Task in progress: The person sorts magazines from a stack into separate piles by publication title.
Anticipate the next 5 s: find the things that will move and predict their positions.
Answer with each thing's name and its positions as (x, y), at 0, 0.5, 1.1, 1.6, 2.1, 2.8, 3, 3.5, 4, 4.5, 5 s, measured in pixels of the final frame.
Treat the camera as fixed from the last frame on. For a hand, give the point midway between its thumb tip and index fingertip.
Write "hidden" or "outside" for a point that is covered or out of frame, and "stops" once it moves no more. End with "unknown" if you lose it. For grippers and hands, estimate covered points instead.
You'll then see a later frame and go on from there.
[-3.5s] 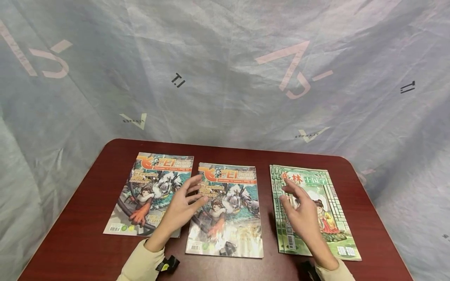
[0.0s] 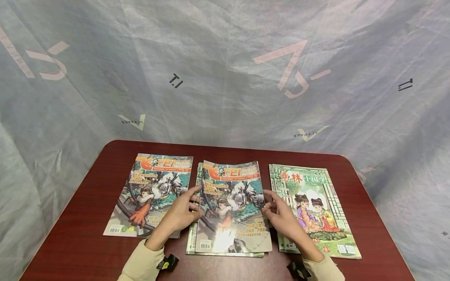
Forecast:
orange-titled FEI magazine: (232, 207) (233, 206) (229, 202) (215, 198) (199, 193) (176, 187) (167, 188) (158, 188) (155, 192) stops
left hand: (203, 201) (203, 200) (199, 196) (186, 191) (168, 187) (144, 182) (135, 181) (124, 181) (123, 185) (123, 186) (122, 190)
right hand: (263, 200) (264, 199) (261, 196) (247, 192) (230, 186) (208, 180) (200, 181) (189, 182) (185, 185) (185, 189) (184, 194)

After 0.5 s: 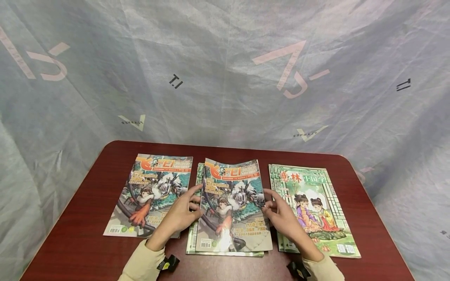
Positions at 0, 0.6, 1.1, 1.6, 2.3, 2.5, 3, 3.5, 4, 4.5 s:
orange-titled FEI magazine: (233, 206) (229, 202) (215, 198) (199, 193) (176, 187) (167, 188) (159, 188) (155, 192) stops
left hand: (203, 200) (199, 196) (186, 191) (168, 187) (144, 182) (135, 181) (125, 181) (123, 185) (123, 187) (123, 190)
right hand: (263, 199) (261, 196) (246, 192) (230, 186) (208, 180) (200, 180) (189, 182) (185, 185) (185, 189) (184, 194)

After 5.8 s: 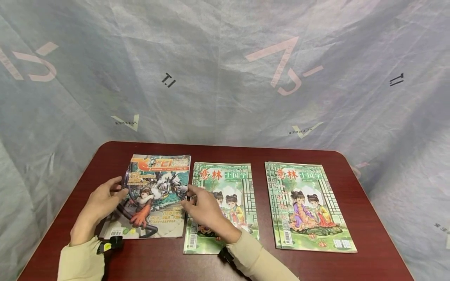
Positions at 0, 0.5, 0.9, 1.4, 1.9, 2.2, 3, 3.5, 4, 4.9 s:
left hand: (122, 183) (134, 175) (151, 172) (172, 175) (185, 180) (188, 181) (195, 193) (194, 194) (195, 194) (198, 196)
right hand: (185, 195) (196, 188) (212, 184) (235, 184) (250, 189) (253, 189) (253, 195) (253, 200) (251, 201) (254, 198)

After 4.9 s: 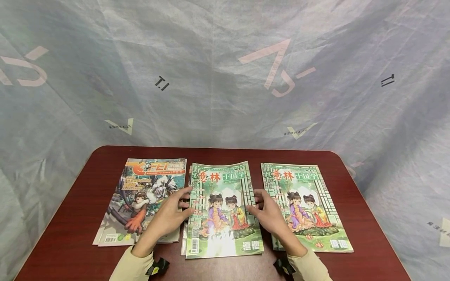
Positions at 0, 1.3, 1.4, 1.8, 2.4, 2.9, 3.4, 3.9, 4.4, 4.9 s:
green Yilin magazine with two girls: (222, 209) (224, 208) (225, 207) (235, 202) (261, 202) (285, 203) (301, 205) (312, 206) stops
left hand: (194, 200) (194, 202) (195, 201) (204, 197) (233, 195) (257, 198) (273, 200) (281, 204) stops
right hand: (250, 200) (254, 197) (254, 197) (265, 192) (291, 194) (314, 196) (331, 197) (340, 198) stops

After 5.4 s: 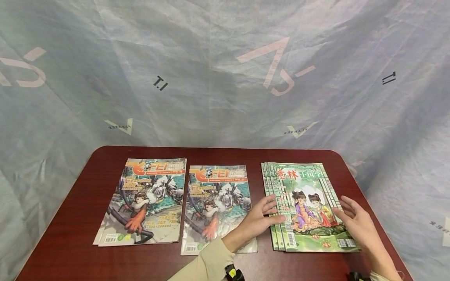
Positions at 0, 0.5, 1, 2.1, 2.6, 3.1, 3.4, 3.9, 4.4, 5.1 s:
left hand: (281, 206) (272, 205) (249, 195) (187, 177) (186, 187) (189, 192) (190, 192) (194, 197) stops
right hand: (339, 201) (339, 200) (329, 193) (268, 187) (253, 198) (252, 202) (252, 201) (251, 203) (250, 203) (254, 200)

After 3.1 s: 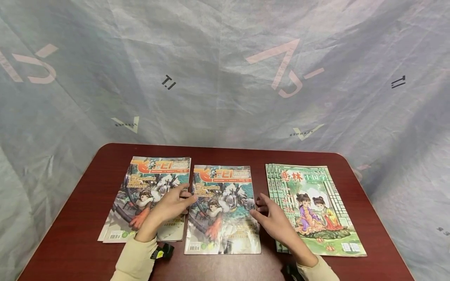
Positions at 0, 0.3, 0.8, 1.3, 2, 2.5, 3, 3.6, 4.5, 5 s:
orange-titled FEI magazine: (222, 208) (222, 208) (225, 210) (226, 210) (228, 209) (227, 208) (215, 199) (187, 192) (156, 194) (157, 196)
left hand: (194, 191) (194, 191) (198, 197) (199, 198) (199, 199) (198, 197) (186, 188) (159, 181) (128, 180) (128, 182)
right hand: (256, 203) (256, 202) (255, 204) (254, 204) (258, 201) (257, 198) (245, 190) (218, 183) (186, 182) (186, 187)

